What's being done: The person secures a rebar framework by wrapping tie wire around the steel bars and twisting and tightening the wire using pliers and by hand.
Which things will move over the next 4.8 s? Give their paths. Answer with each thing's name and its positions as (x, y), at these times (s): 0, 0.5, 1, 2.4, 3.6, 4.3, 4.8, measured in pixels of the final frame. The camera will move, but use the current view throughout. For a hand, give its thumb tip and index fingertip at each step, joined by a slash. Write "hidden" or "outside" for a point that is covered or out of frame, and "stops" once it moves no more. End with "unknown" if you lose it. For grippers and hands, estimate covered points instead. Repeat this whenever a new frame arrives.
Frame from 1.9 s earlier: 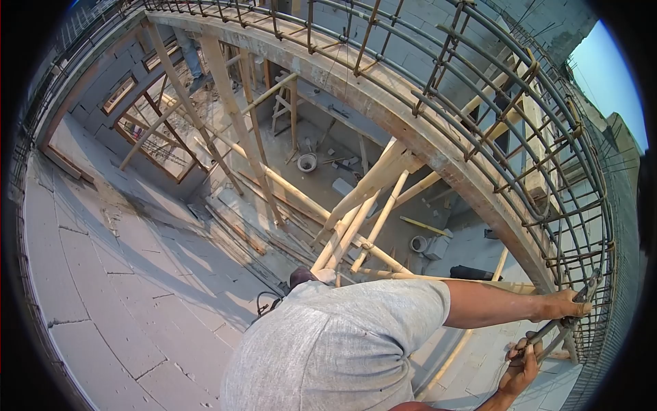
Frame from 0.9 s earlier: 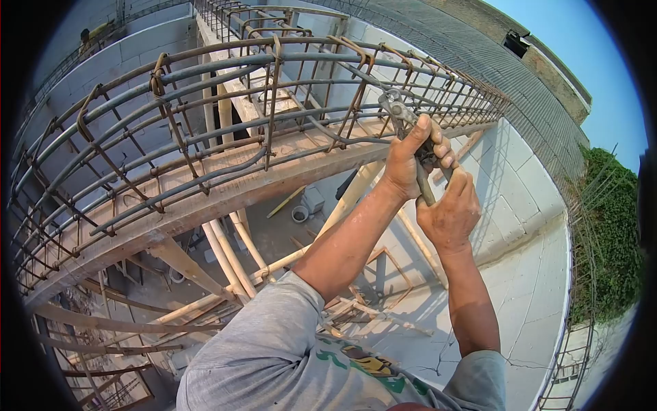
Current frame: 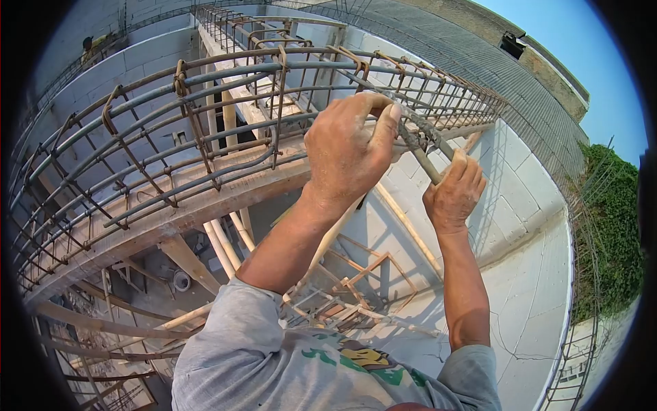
metal tie-wire pliers: (419, 136) (420, 131) (419, 131) (416, 142) (407, 150) (408, 139) (400, 154)
left hand: (398, 113)/(386, 108) (354, 63)/(323, 76) (370, 93)/(322, 73) (369, 93)/(318, 79) (412, 131)/(425, 134) (418, 124)/(423, 140) (396, 130)/(421, 131)
right hand: (448, 178)/(458, 151) (448, 163)/(458, 141) (441, 168)/(452, 145) (435, 182)/(437, 158) (419, 182)/(402, 179) (417, 187)/(431, 171) (392, 198)/(397, 204)

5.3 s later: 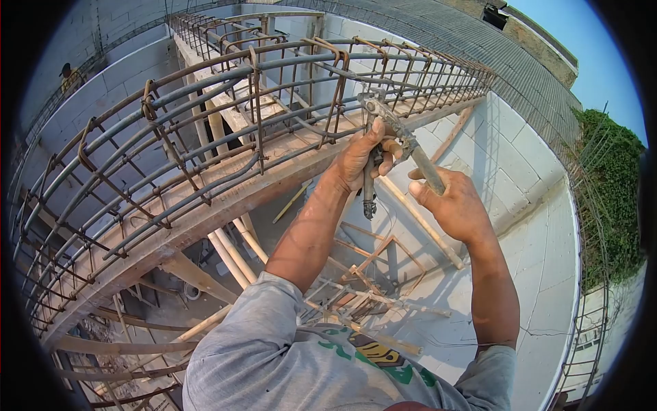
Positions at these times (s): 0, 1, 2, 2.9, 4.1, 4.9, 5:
metal tie-wire pliers: (391, 149) (521, 178) (396, 139) (381, 150) (392, 149) (400, 142) (401, 138)
thin tie wire: hidden (365, 152) (335, 203) (353, 171) hidden hidden hidden
left hand: (375, 119)/(402, 136) (381, 175)/(379, 187) (331, 214)/(334, 211) (345, 185)/(356, 187) (385, 108)/(403, 124) (392, 103)/(406, 115) (393, 102)/(408, 114)
right hand: (411, 187)/(419, 189) (515, 197)/(511, 176) (394, 174)/(404, 143) (385, 171)/(366, 173) (393, 206)/(411, 194) (403, 210)/(450, 167) (405, 212)/(446, 166)

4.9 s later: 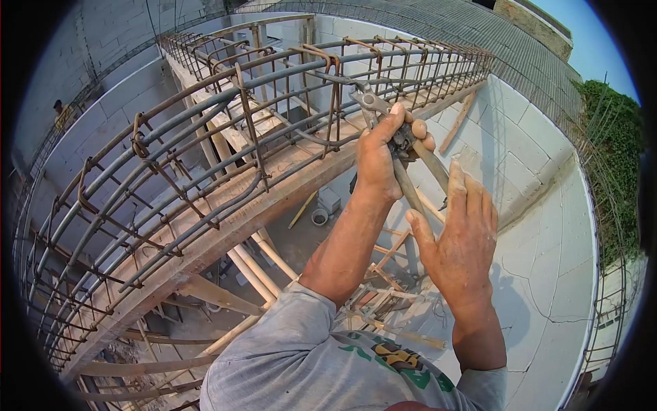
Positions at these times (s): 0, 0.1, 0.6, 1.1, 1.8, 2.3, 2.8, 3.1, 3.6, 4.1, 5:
metal tie-wire pliers: (404, 146) (406, 141) (399, 144) (399, 154) (367, 167) (353, 200) (348, 216) (407, 149) (207, 80) (233, 143) (228, 149)
thin tie wire: hidden hidden hidden hidden hidden hidden (293, 202) (264, 212) (271, 255) (311, 243) (377, 221)
left hand: (391, 105)/(408, 116) (392, 104)/(410, 115) (384, 108)/(402, 124) (386, 100)/(399, 124) (349, 118)/(369, 134) (349, 179)/(346, 177) (294, 210)/(293, 210) (273, 225)/(271, 223) (282, 263)/(278, 262) (276, 266)/(272, 261) (376, 211)/(374, 211)
right hand: (415, 216)/(460, 167) (416, 218)/(455, 166) (410, 199)/(421, 182) (391, 210)/(416, 189) (365, 213)/(374, 191) (354, 247)/(353, 230) (358, 253)/(352, 237) (392, 149)/(376, 133) (155, 53)/(180, 60) (211, 116)/(230, 59) (384, 228)/(375, 223)

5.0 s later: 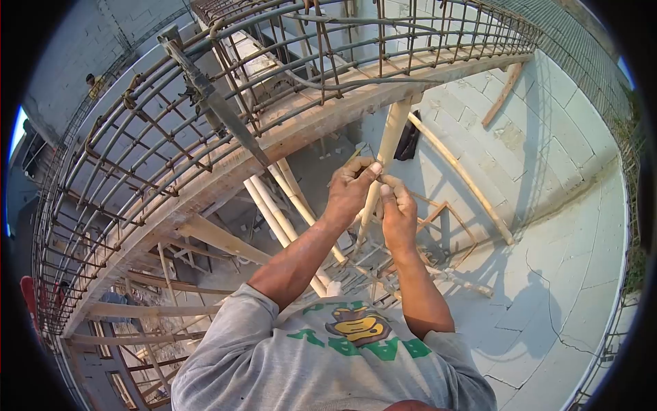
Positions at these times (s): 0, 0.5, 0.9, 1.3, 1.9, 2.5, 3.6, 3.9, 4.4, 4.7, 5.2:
thin tie wire: (380, 177) (399, 106) (403, 85) (390, 80) (385, 77) (390, 91) (394, 93) (391, 88) (388, 82) (389, 82) (373, 96)
left hand: (378, 165)/(379, 166) (378, 94)/(367, 87) (383, 90)/(368, 74) (377, 91)/(375, 87) (377, 90)/(378, 89) (382, 86)/(386, 88) (382, 88)/(391, 96) (387, 86)/(399, 91) (387, 85)/(401, 84) (392, 85)/(408, 84) (366, 108)/(362, 105)
right hand: (386, 185)/(378, 179) (426, 123)/(421, 116) (424, 88)/(415, 75) (417, 76)/(407, 68) (405, 69)/(393, 64) (405, 99)/(400, 90) (408, 101)/(401, 90) (394, 113)/(394, 108) (369, 120)/(363, 120) (368, 123)/(359, 123) (349, 168)/(347, 158)

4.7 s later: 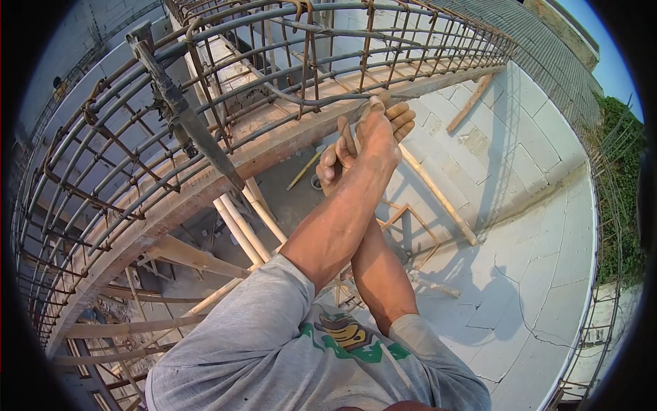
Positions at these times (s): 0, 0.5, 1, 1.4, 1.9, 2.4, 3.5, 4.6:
metal tie-wire pliers: (180, 111) (180, 111) (174, 104) outside (409, 172) (384, 159) (390, 154) (404, 149)
thin tie wire: (370, 97) (354, 112) (352, 113) (350, 113) (349, 113) (359, 115) hidden hidden
left hand: (373, 100)/(388, 99) (346, 125)/(341, 120) (349, 130)/(352, 122) (342, 126)/(346, 111) (342, 127)/(344, 114) (345, 129)/(350, 119) (393, 111)/(411, 119) (389, 100)/(403, 120)
right hand: (347, 142)/(338, 140) (326, 187)/(322, 175) (176, 167)/(203, 155) outside/(214, 13) (392, 176)/(390, 166) (369, 160)/(377, 139) (389, 132)/(386, 158) (413, 187)/(432, 172)

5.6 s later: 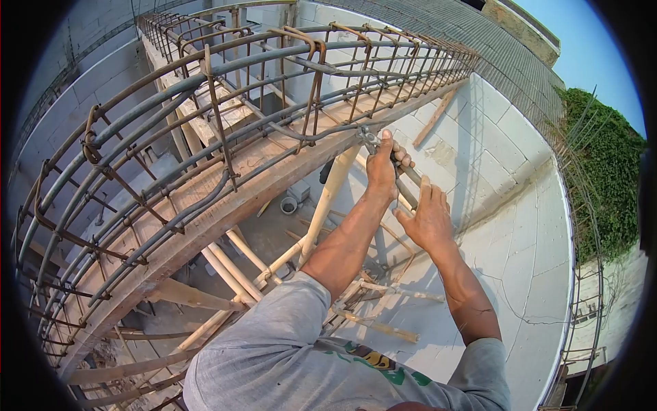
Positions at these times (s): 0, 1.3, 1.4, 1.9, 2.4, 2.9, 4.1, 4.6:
metal tie-wire pliers: (396, 170) (397, 162) (391, 163) (391, 155) (388, 172) (385, 172) (393, 170) (397, 161)
left hand: (384, 132)/(395, 151) (377, 116)/(387, 139) (380, 121)/(387, 140) (380, 154)/(372, 148) (383, 133)/(390, 153) (385, 141)/(390, 148) (384, 135)/(401, 142) (384, 131)/(394, 141)
right hand: (399, 214)/(425, 180) (402, 194)/(419, 174) (399, 188)/(409, 178) (396, 173)/(400, 170) (389, 208)/(409, 187) (386, 199)/(390, 205) (400, 196)/(409, 198) (412, 193)/(424, 171)

